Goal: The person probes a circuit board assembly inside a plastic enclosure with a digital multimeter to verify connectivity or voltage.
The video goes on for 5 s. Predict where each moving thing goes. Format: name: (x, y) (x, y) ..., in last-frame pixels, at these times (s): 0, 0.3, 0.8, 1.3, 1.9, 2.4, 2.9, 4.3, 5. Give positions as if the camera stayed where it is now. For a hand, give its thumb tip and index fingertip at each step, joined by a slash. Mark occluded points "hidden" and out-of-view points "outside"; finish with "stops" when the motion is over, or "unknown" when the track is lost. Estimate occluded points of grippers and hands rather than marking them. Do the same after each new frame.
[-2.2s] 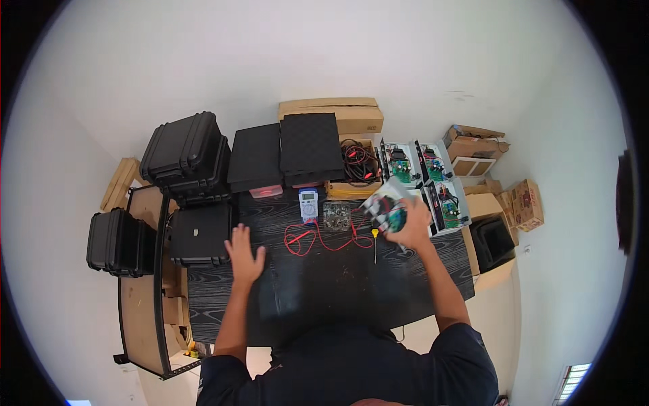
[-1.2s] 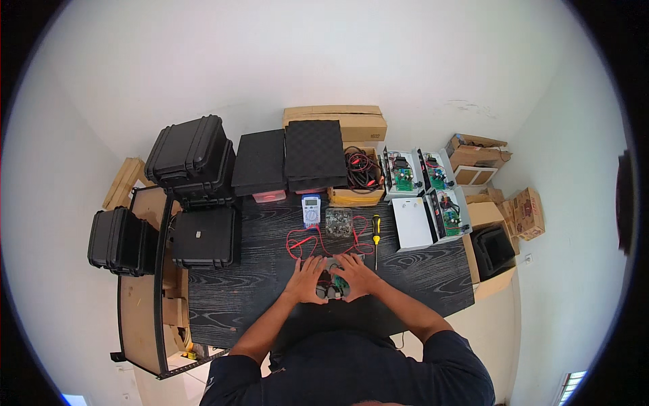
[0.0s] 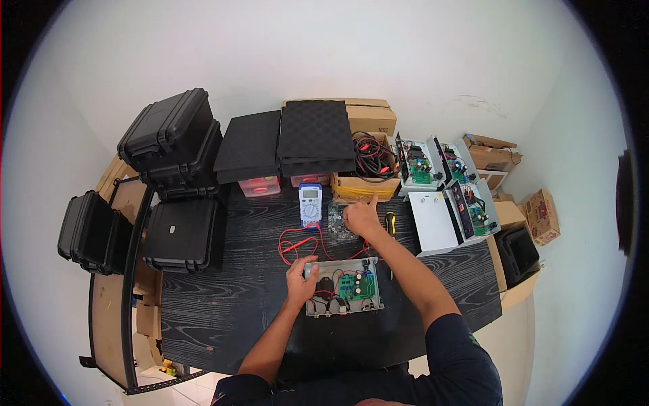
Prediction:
right hand: (350, 219)/(349, 217) (349, 217)/(351, 213) (328, 266)/(330, 263) (341, 216)/(339, 214) (339, 221)/(336, 222) (341, 222)/(338, 222) (336, 224)/(336, 222) (339, 223)/(339, 221) (336, 227)/(334, 223)

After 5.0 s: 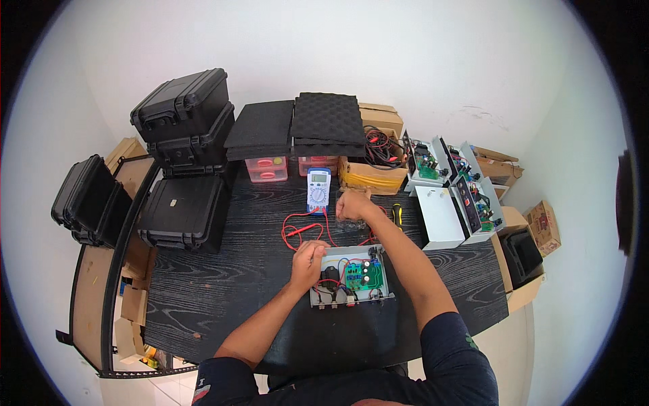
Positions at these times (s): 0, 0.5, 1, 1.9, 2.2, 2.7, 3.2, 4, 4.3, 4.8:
left hand: (321, 246)/(325, 249) (320, 246)/(323, 248) (325, 250)/(328, 243) (327, 252)/(324, 250) (325, 252)/(323, 249) (327, 252)/(324, 251) (329, 255)/(326, 252) (327, 256)/(325, 250) (328, 251)/(327, 245) (328, 270)/(328, 266)
right hand: (341, 220)/(339, 216) (344, 210)/(344, 207) (340, 233)/(336, 230) (333, 250)/(330, 245) (333, 254)/(329, 247) (335, 246)/(328, 230) (333, 248)/(330, 244) (332, 250)/(331, 248) (336, 245)/(335, 242) (345, 248)/(342, 242)

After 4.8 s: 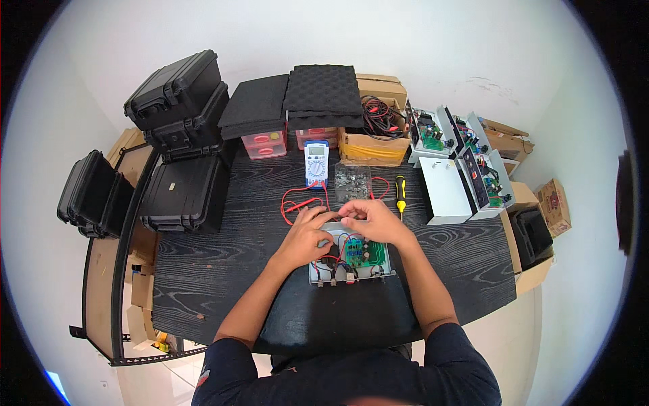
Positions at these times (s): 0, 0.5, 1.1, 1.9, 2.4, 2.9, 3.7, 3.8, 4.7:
open grey enclosure with green circuit board: (350, 255) (350, 255) (350, 255) (350, 253) (343, 255) (346, 265) (330, 247) (333, 246) (355, 219)
left hand: (329, 247)/(329, 242) (327, 264)/(325, 245) (328, 265)/(329, 247) (328, 263)/(327, 243) (324, 256)/(313, 238) (328, 319)/(321, 298) (354, 279)/(353, 272) (351, 279)/(352, 271) (355, 264)/(355, 253)
right hand: (345, 223)/(342, 217) (344, 253)/(336, 245) (347, 251)/(339, 245) (343, 250)/(337, 246) (352, 286)/(346, 264) (352, 260)/(352, 227) (345, 218)/(342, 191) (361, 206)/(360, 180) (388, 210)/(390, 193)

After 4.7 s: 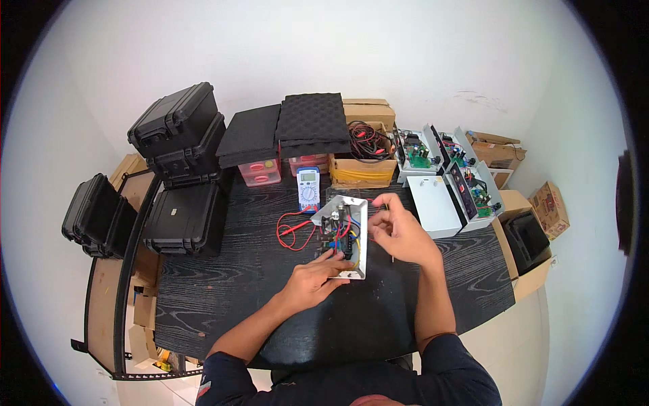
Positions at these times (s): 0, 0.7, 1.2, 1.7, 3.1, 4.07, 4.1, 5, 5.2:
open grey enclosure with green circuit board: (342, 238) (326, 239) stops
left hand: (346, 280)/(345, 270) (337, 274)/(333, 258) (335, 271)/(327, 254) (338, 261)/(339, 242) (339, 263)/(343, 245) unknown
right hand: (373, 228)/(374, 213) (346, 252)/(344, 250) (347, 253)/(344, 251) (346, 255)/(346, 252) (349, 203)/(350, 199) (343, 254)/(343, 249) stops

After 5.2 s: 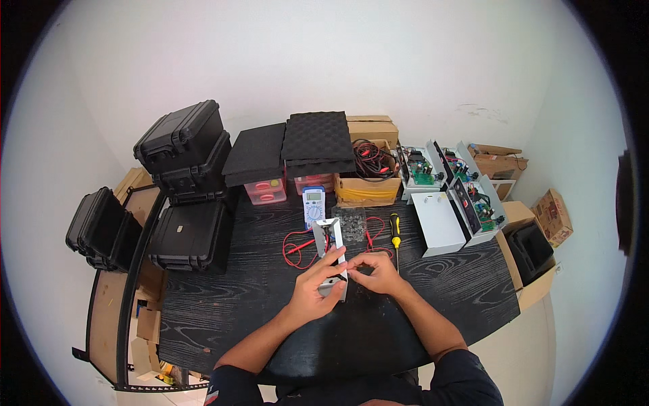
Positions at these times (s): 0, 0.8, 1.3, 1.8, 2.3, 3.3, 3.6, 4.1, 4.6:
right hand: (349, 272)/(348, 266) (349, 272)/(348, 266) (348, 273)/(348, 267) (348, 272)/(347, 268) (349, 276)/(350, 271) (352, 279)/(352, 272) (351, 280)/(351, 274) (350, 273)/(352, 268) (355, 261)/(354, 267)

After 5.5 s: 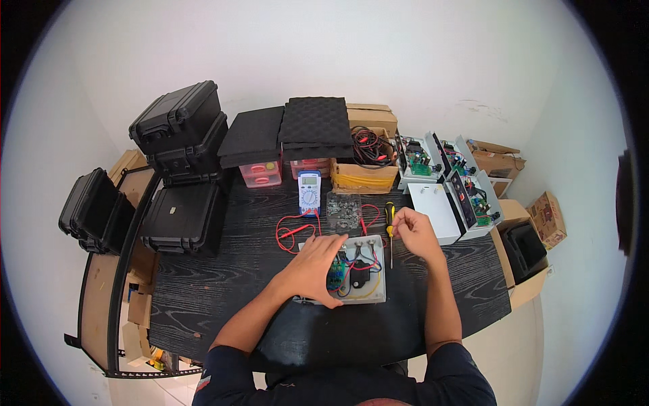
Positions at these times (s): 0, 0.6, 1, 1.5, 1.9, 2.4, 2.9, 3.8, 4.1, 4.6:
left hand: (339, 298)/(346, 235) (333, 303)/(339, 247) (333, 302)/(339, 245) (333, 303)/(339, 245) (345, 277)/(336, 238) (342, 254)/(340, 254) (343, 260)/(341, 258) (342, 260)/(341, 258) (342, 259)/(340, 258) (333, 240)/(334, 241)
right hand: (399, 222)/(395, 226) (354, 208)/(355, 206) (340, 203)/(340, 204) (340, 211)/(340, 207) (343, 224)/(342, 219) (348, 219)/(348, 218) (351, 218)/(346, 217) (353, 217)/(349, 215) (350, 216)/(349, 215) (342, 226)/(340, 226)

